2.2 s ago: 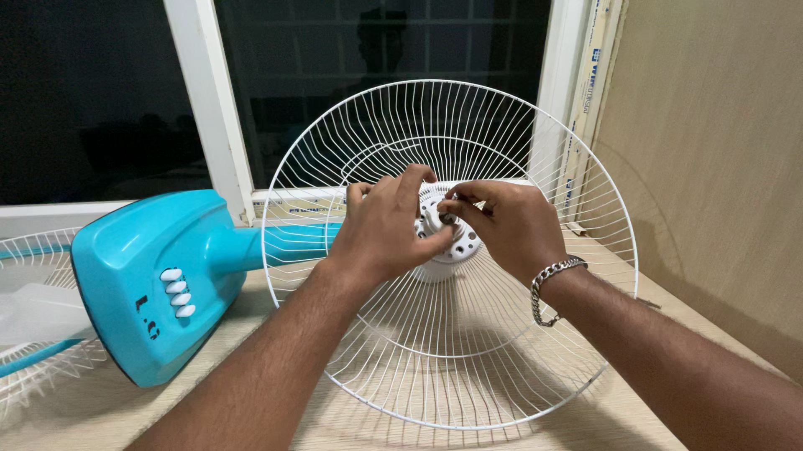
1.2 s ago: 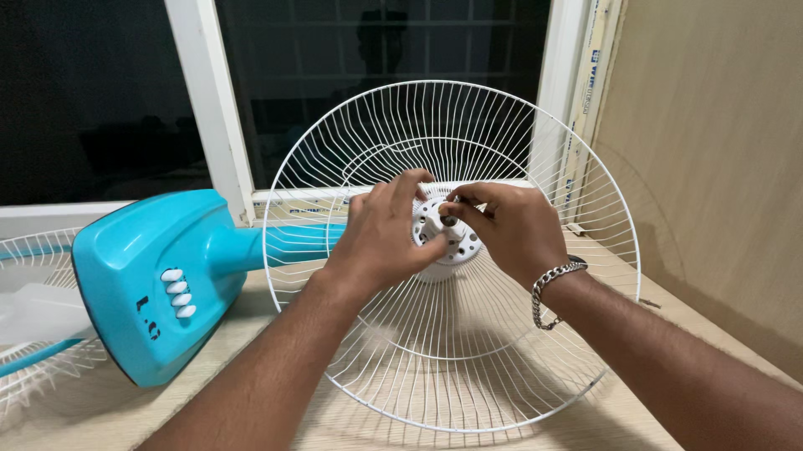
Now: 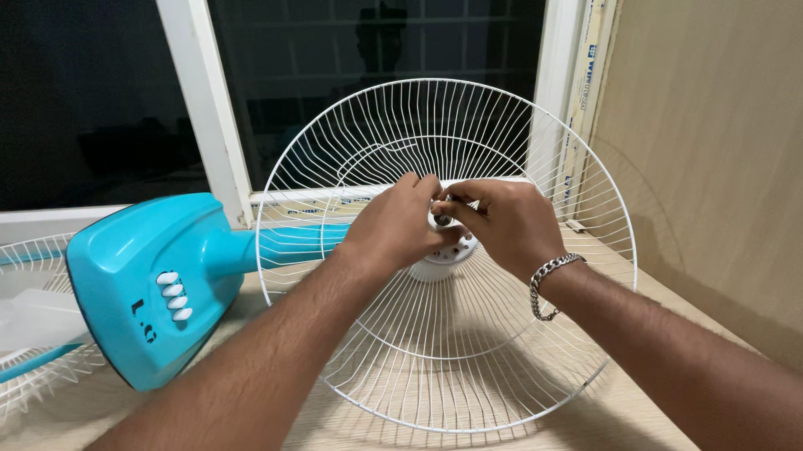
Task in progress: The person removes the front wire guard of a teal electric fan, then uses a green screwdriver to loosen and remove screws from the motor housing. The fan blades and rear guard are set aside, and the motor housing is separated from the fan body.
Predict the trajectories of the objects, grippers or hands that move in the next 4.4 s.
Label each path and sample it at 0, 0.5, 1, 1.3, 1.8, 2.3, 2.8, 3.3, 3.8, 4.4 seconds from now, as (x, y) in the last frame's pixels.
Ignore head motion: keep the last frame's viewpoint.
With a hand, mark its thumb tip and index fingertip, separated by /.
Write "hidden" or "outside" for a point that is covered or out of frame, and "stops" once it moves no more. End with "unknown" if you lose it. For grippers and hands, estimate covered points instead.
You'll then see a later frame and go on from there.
white wire fan guard: (444, 244) (445, 244) (448, 247) (446, 254) (450, 253) (448, 242) (423, 236) (409, 232) (409, 231) (431, 237)
white plastic ring nut: (440, 217) (440, 213) (443, 208) (440, 215) (442, 214) (464, 198) (646, 142) (627, 257) (613, 280) (613, 280)
left hand: (463, 239)/(434, 200) (440, 249)/(445, 201) (450, 240)/(445, 185) (445, 248)/(442, 197) (453, 248)/(441, 175) (445, 236)/(441, 211) (429, 228)/(429, 211) (409, 221)/(404, 211) (408, 220)/(408, 209) (435, 227)/(426, 217)
right hand: (445, 212)/(448, 201) (443, 209)/(451, 191) (441, 205)/(456, 185) (438, 219)/(454, 194) (437, 219)/(449, 193) (473, 207)/(475, 189) (639, 160)/(658, 141) (618, 267)/(634, 258) (619, 238)/(632, 246) (638, 196)/(587, 234)

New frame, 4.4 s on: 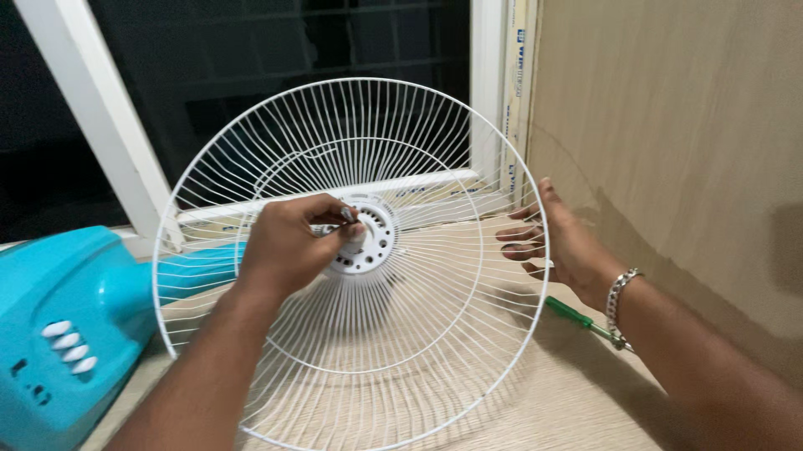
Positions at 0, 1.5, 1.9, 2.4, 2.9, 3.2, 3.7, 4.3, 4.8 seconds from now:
teal fan body with white motor: (136, 286) (133, 280) (151, 277) stops
white wire fan guard: (359, 243) (361, 260) (363, 263) (349, 215) (232, 180) outside outside outside outside
left hand: (360, 233)/(351, 223) (356, 257)/(360, 256) (337, 242)/(335, 225) (143, 148)/(88, 118) outside outside outside outside outside
right hand: (550, 182)/(513, 221) (528, 212)/(496, 237) (527, 207)/(497, 234) (531, 163)/(493, 191) (454, 95)/(415, 127) (340, 109)/(319, 140) (215, 214)/(220, 236) (231, 228)/(231, 249) (352, 204)/(361, 218)

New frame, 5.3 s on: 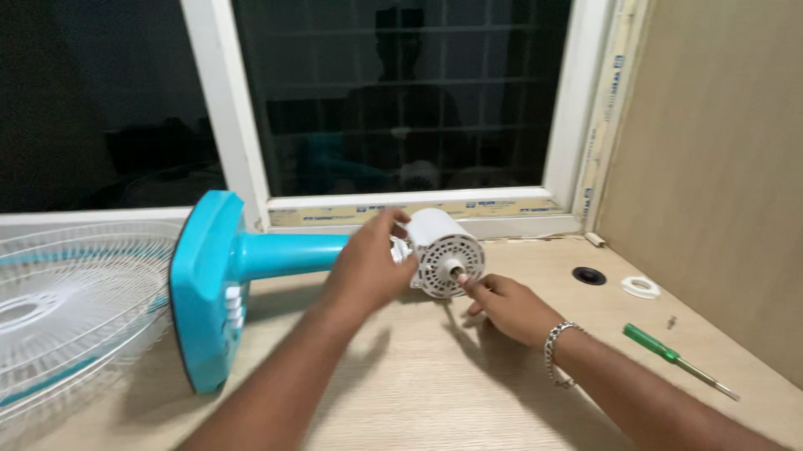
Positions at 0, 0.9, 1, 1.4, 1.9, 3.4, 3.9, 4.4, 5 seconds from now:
green screwdriver: (674, 357) (674, 357) (674, 357) (674, 357) (643, 301) (563, 209) (549, 214) (566, 207) (562, 214)
left hand: (421, 254)/(405, 219) (466, 315)/(454, 219) (466, 315)/(453, 220) (471, 319)/(449, 221) (479, 318)/(432, 222) (483, 309)/(432, 228) stops
right hand: (462, 278)/(470, 296) (474, 249)/(470, 287) (475, 246)/(468, 281) (589, 267)/(613, 269) (609, 297)/(607, 288) (484, 218)/(481, 182) (480, 218)/(469, 170) (489, 213)/(489, 176) (495, 212)/(501, 185)

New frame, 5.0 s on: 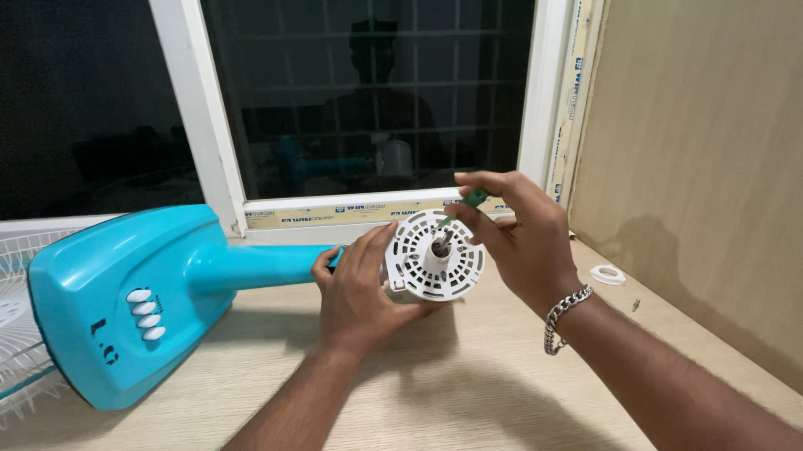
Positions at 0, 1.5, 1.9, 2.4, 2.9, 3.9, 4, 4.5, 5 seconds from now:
green screwdriver: (462, 208) (455, 209) (458, 212) (450, 214) (450, 217) (445, 225) (443, 225) (438, 216) (441, 216)
right hand: (457, 213)/(463, 185) (451, 212)/(447, 176) (444, 223)/(447, 189) (454, 222)/(443, 173) (446, 220)/(437, 180) (441, 223)/(434, 192) (442, 213)/(434, 181) (433, 205)/(427, 171) (440, 212)/(445, 192)

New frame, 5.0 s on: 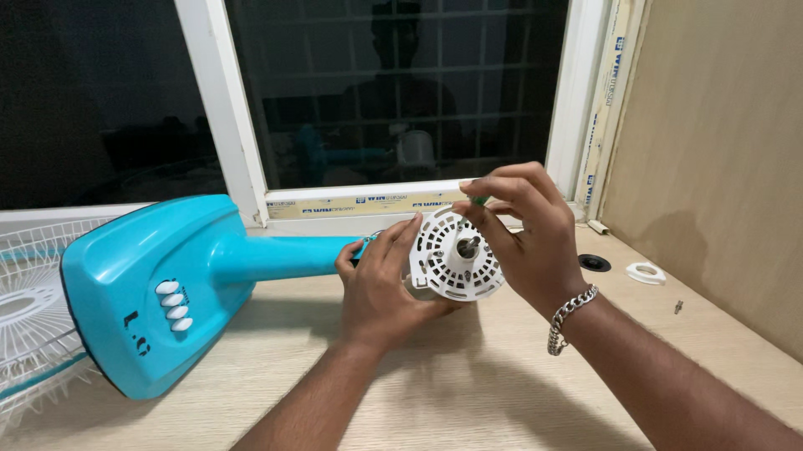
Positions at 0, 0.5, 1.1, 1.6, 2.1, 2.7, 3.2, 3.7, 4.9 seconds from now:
green screwdriver: (473, 208) (477, 215) (483, 216) (483, 218) (519, 203) (499, 213) (487, 207) (478, 210) (619, 290)
right hand: (465, 203)/(472, 182) (465, 214)/(474, 194) (487, 211)/(487, 189) (490, 220)/(485, 196) (527, 189)/(522, 149) (457, 238)/(482, 237) (458, 247)/(482, 237) (458, 247)/(475, 234) (596, 311)/(612, 313)

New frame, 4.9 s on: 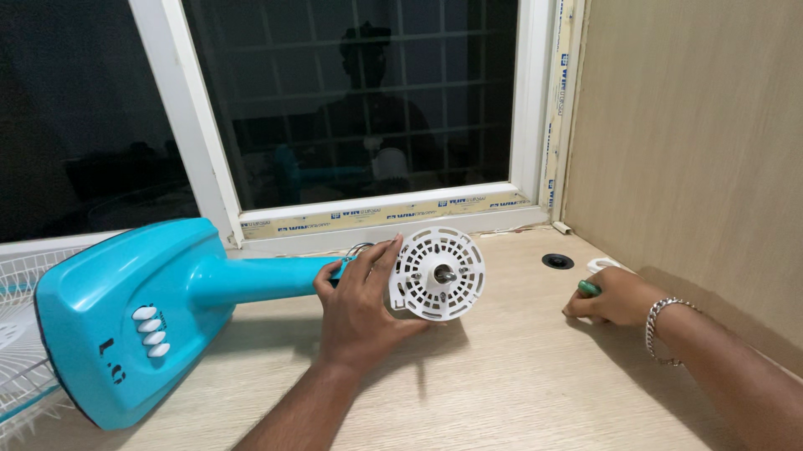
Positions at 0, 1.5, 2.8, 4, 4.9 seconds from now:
green screwdriver: (590, 289) (502, 236) (471, 230) (466, 237) (467, 230)
left hand: (441, 332)/(397, 242) (440, 316)/(386, 235) stops
right hand: (570, 311)/(585, 313) (495, 233)/(496, 232) (468, 229)/(463, 191) (464, 228)/(465, 212) (466, 228)/(458, 197)

